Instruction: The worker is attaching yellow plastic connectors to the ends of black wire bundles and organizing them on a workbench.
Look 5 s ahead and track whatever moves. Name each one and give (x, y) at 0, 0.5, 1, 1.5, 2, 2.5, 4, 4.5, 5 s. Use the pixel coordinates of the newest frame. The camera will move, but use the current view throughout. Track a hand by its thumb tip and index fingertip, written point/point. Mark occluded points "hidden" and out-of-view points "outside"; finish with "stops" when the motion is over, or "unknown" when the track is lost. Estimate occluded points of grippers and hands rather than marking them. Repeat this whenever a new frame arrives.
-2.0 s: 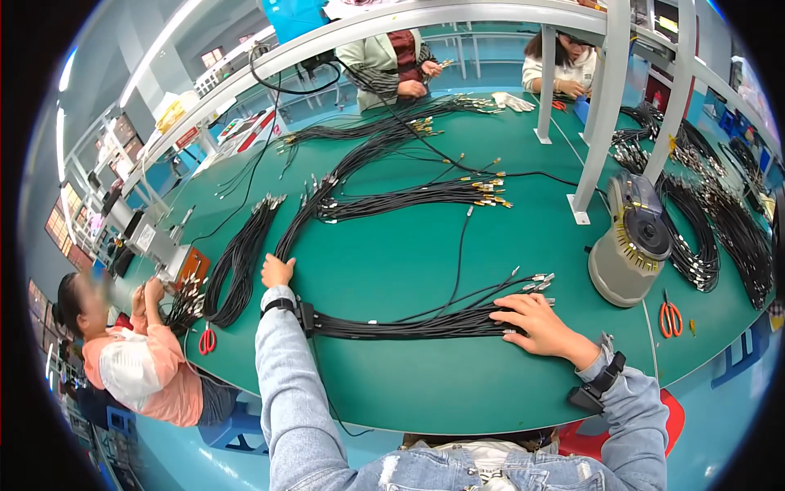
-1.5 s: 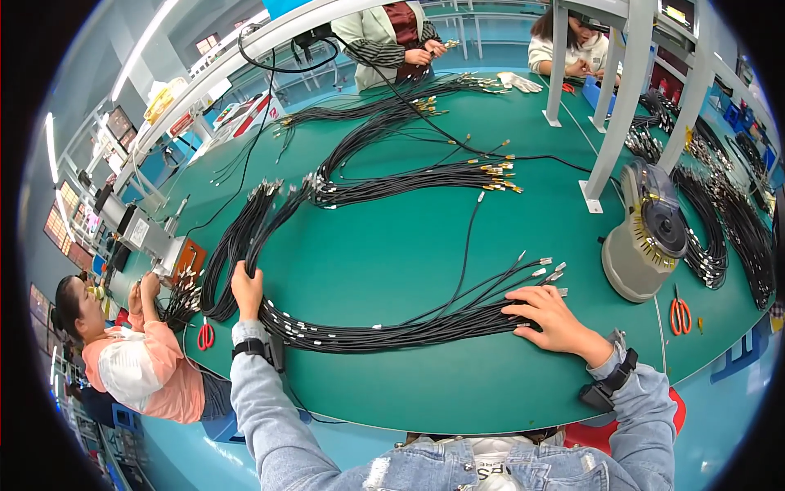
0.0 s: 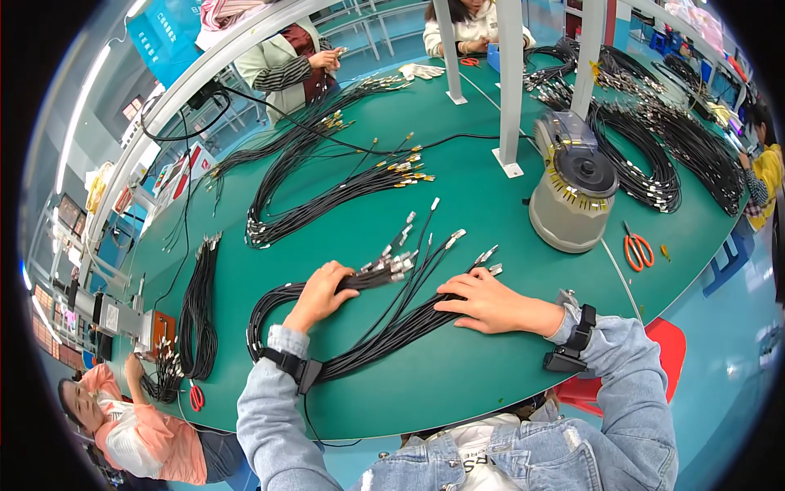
bundle of black cables with silver plugs: (258, 347) (259, 350) (263, 335) (272, 337) stops
left hand: (354, 293)/(350, 271) (366, 282)/(358, 245) (344, 350)/(342, 323) (427, 313)/(425, 291) (409, 326)/(405, 299) (423, 316)/(417, 293) (438, 324)/(434, 319) (412, 307)/(401, 311) (426, 310)/(415, 314)
right hand: (459, 323)/(440, 308) (456, 318)/(438, 300) (450, 322)/(433, 305) (468, 281)/(462, 269) (462, 315)/(456, 302) (468, 301)/(464, 293) (453, 315)/(451, 310) (459, 314)/(449, 295) (467, 297)/(457, 285)

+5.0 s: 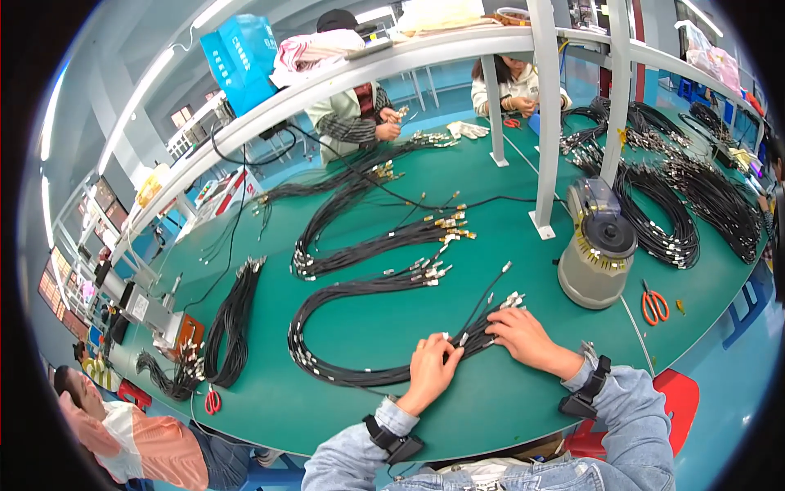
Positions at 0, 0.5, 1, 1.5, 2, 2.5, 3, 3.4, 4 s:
small piece of yellow tape: hidden hidden hidden (623, 266) (621, 260) (490, 357) (477, 359) stops
left hand: (460, 353)/(450, 355) (467, 358)/(459, 359) (476, 357)/(475, 356) (477, 359)/(479, 356) (478, 359)/(479, 358) (471, 358)/(478, 360) stops
right hand: (498, 344)/(491, 332) (504, 342)/(498, 334) (531, 330)/(527, 320) (630, 263)/(625, 264) (625, 260)/(622, 263) (494, 362)/(496, 364) (482, 364)/(484, 366) stops

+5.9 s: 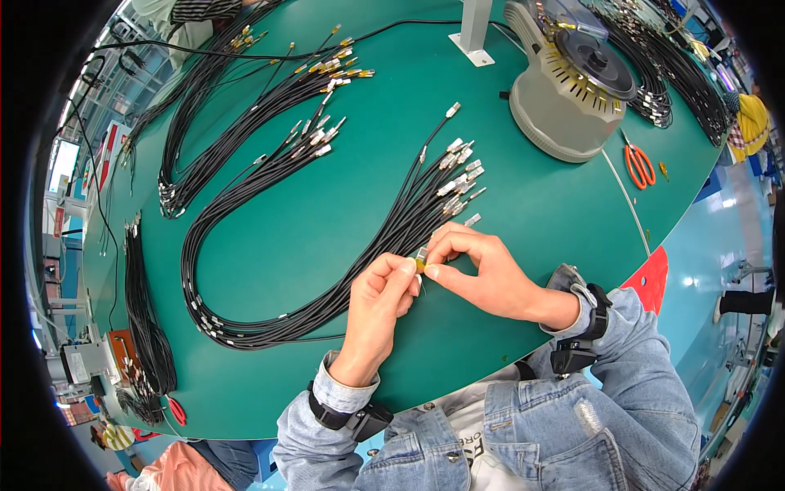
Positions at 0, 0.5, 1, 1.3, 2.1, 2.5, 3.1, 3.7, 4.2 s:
single black cable with silver plug: (421, 257) (422, 259) (429, 266) (449, 279) (446, 277) (448, 276) (455, 285) stops
small piece of yellow tape: (420, 265) (419, 267) (425, 273) (445, 276) (445, 271) (447, 271) (454, 278) (459, 287) (457, 287)
left hand: (408, 263)/(416, 272) (408, 265)/(414, 278) (419, 277)/(421, 288) (436, 288)/(432, 286) unknown
right hand: (433, 273)/(435, 272) (430, 272)/(431, 270) (434, 268)/(431, 265) (450, 248)/(444, 264) (458, 278)/(449, 270) (460, 282)/(448, 277) (462, 274)/(455, 280) (461, 281)/(458, 282) (462, 281)/(459, 281)

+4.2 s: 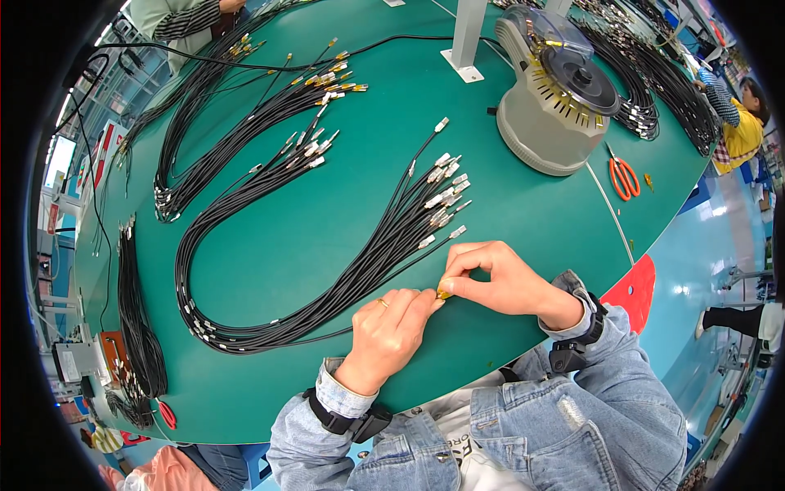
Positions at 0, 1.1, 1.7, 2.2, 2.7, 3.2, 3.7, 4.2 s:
single black cable with silver plug: (440, 296) (443, 297) (439, 298) (436, 296) (428, 279) (425, 285) (420, 281) (411, 270)
small piece of yellow tape: (443, 295) (444, 293) (441, 297) (436, 296) (424, 282) (422, 287) (417, 284) (408, 275)
left hand: (432, 303)/(429, 293) (436, 306)/(433, 297) (432, 301)/(426, 300) (432, 298)/(429, 306) (418, 284)/(426, 304) (421, 285)/(428, 303) (415, 278)/(426, 295) (406, 275)/(412, 300)
right hand: (447, 289)/(445, 289) (446, 286)/(449, 294) (450, 297)/(447, 293) (447, 299)/(441, 292) (441, 272)/(431, 262) (431, 290)/(423, 282) (427, 281)/(423, 282) (430, 270)/(415, 271)

